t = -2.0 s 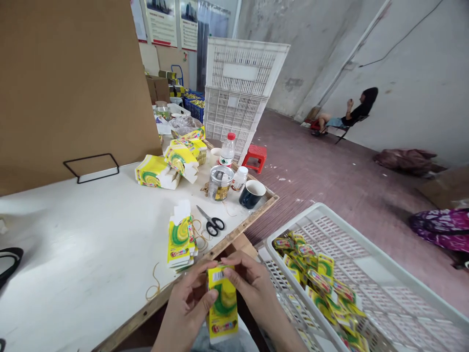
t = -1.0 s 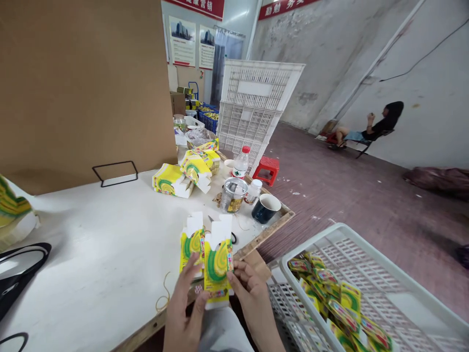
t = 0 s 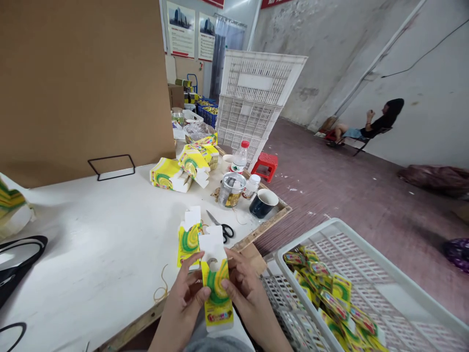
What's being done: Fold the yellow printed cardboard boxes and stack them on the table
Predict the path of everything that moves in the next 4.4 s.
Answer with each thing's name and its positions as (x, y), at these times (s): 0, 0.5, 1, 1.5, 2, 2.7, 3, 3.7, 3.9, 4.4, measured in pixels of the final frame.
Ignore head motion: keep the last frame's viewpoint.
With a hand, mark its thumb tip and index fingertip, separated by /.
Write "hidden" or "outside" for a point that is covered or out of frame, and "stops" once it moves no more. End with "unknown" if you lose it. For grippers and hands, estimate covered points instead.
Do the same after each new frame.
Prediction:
yellow printed cardboard box: (216, 282) (223, 309) (220, 303) (227, 307) hidden hidden hidden hidden hidden hidden
yellow printed cardboard box: (190, 239) (190, 239) (190, 239) (190, 239) (190, 240) (204, 286) (205, 293) (206, 298) (205, 302) (207, 294)
left hand: (209, 283)/(202, 256) (216, 296)/(216, 269) (214, 294)/(217, 264) (221, 294)/(220, 268) (188, 266)/(193, 251) (196, 281)/(206, 264) (198, 291)/(211, 274) (206, 281)/(215, 274) (206, 287)/(216, 280) (206, 284)/(216, 282)
right hand: (223, 279)/(224, 254) (234, 269)/(226, 263) (224, 283)/(222, 262) (230, 276)/(224, 265) (284, 268)/(285, 259) (222, 288)/(222, 275) (219, 292)/(217, 283) (216, 287)/(211, 274) (212, 284)/(209, 293) (215, 276)/(213, 268)

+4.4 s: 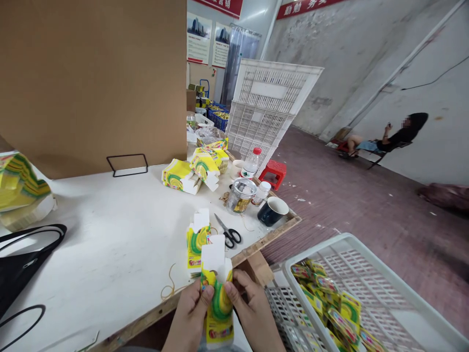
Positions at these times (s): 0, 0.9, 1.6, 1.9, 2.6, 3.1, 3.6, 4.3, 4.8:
yellow printed cardboard box: (218, 295) (231, 308) (227, 312) (228, 310) hidden hidden hidden hidden hidden
yellow printed cardboard box: (197, 241) (197, 241) (197, 241) (197, 241) (198, 239) (223, 276) (216, 285) (232, 313) (226, 303)
left hand: (215, 286)/(223, 286) (224, 307)/(215, 264) (222, 301)/(221, 268) (224, 297)/(220, 270) (191, 265)/(201, 257) (210, 285)/(211, 256) (213, 282)/(218, 266) (222, 304)/(219, 278) (219, 295)/(221, 269)
right hand: (224, 279)/(221, 271) (239, 272)/(233, 270) (229, 288)/(225, 265) (231, 281)/(227, 268) (259, 268)/(253, 269) (236, 277)/(235, 267) (223, 286)/(221, 281) (237, 277)/(233, 283) (231, 284)/(228, 267)

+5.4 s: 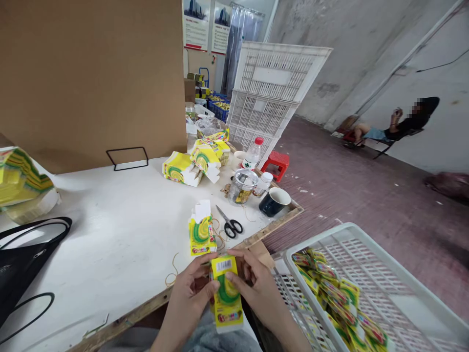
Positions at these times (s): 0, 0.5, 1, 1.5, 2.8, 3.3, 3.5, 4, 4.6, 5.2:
yellow printed cardboard box: (227, 292) (336, 260) hidden hidden hidden hidden hidden hidden hidden hidden
yellow printed cardboard box: (202, 232) (201, 232) (224, 242) (207, 270) (221, 284) (222, 290) (223, 294) (228, 298) hidden hidden
yellow printed cardboard box: hidden hidden (201, 232) (201, 232) (201, 232) (201, 232) (201, 232) (201, 232) (201, 232) (212, 276)
left hand: (222, 280)/(221, 258) (195, 256)/(201, 244) (204, 275)/(215, 262) (199, 271)/(208, 257) (214, 280)/(214, 254) (217, 281)/(217, 253) (218, 283)/(218, 254) (224, 284)/(225, 258) (196, 254)/(204, 246) (202, 269)/(213, 257)
right hand: (229, 269)/(227, 256) (274, 258)/(277, 250) (227, 253)/(223, 252) (214, 276)/(214, 268) (229, 270)/(224, 255) (224, 272)/(222, 253) (225, 277)/(223, 255) (233, 266)/(230, 261) (267, 256)/(265, 256) (222, 269)/(221, 267)

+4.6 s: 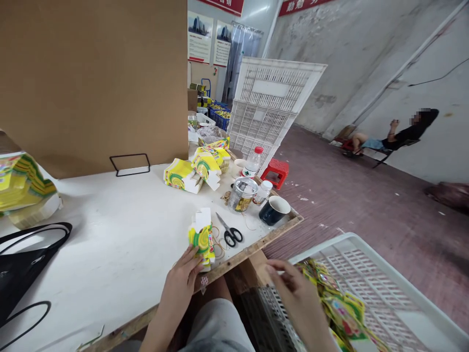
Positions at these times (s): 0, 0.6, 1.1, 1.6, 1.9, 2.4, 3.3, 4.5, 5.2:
yellow printed cardboard box: (202, 240) (212, 287) (214, 277) (225, 303) (224, 303) (221, 303) (227, 311) hidden hidden
yellow printed cardboard box: hidden (200, 241) (200, 241) (200, 241) (200, 241) (200, 241) (200, 241) (217, 286) (210, 281)
left hand: (196, 263)/(203, 255) (202, 278)/(212, 266) (208, 275)/(202, 256) (216, 298)/(212, 261) (217, 291)/(217, 265) (216, 292)/(218, 264) (221, 298)/(223, 273) (207, 285)/(217, 268) (203, 282)/(209, 266)
right hand: (268, 267)/(266, 267) (222, 279)/(221, 277) (219, 278)/(219, 281) (234, 272)/(230, 273) (236, 275)/(226, 269) (222, 281)/(224, 263) (233, 277)/(230, 273) (227, 281)/(225, 274) (218, 279)/(221, 263)

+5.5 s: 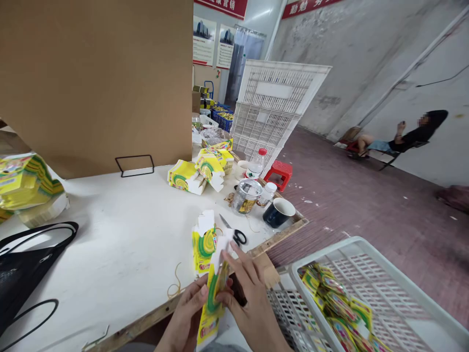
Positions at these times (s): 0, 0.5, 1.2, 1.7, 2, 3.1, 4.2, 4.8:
yellow printed cardboard box: (214, 290) (210, 300) (219, 276) (230, 309) (226, 299) (264, 288) hidden hidden
yellow printed cardboard box: (204, 245) (204, 245) (204, 245) (204, 245) (204, 245) (204, 245) (215, 286) (214, 280)
left hand: (207, 284)/(217, 273) (209, 286)/(219, 278) (211, 281)/(202, 254) (221, 307)/(213, 261) (217, 297)/(217, 267) (222, 290)/(223, 260) (203, 279)/(215, 265) (208, 278)/(196, 255)
right hand: (220, 288)/(223, 254) (220, 297)/(219, 288) (227, 278)/(228, 258) (237, 269)/(232, 257) (234, 281)/(227, 266) (279, 275)/(277, 274) (232, 286)/(226, 279) (224, 288)/(226, 268)

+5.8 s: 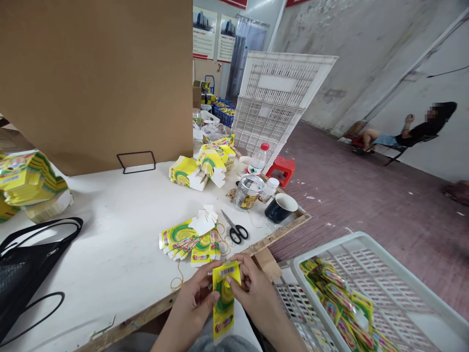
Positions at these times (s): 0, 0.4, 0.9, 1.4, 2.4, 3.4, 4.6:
yellow printed cardboard box: (182, 234) (182, 234) (182, 234) (182, 234) (201, 233) (210, 278) (210, 283)
stack of flat yellow boxes: (192, 242) (192, 242) (192, 242) (192, 242) (207, 247) (201, 236) (201, 236)
left hand: (220, 289)/(222, 260) (221, 288)/(221, 261) (224, 288)/(225, 262) (226, 291)/(226, 264) (194, 238)/(192, 236) (200, 274)/(205, 271) (209, 278)/(211, 265)
right hand: (230, 276)/(227, 262) (229, 280)/(227, 260) (229, 280)/(230, 262) (229, 281)/(227, 262) (238, 262)/(237, 257) (223, 271)/(221, 267) (220, 269)/(220, 274)

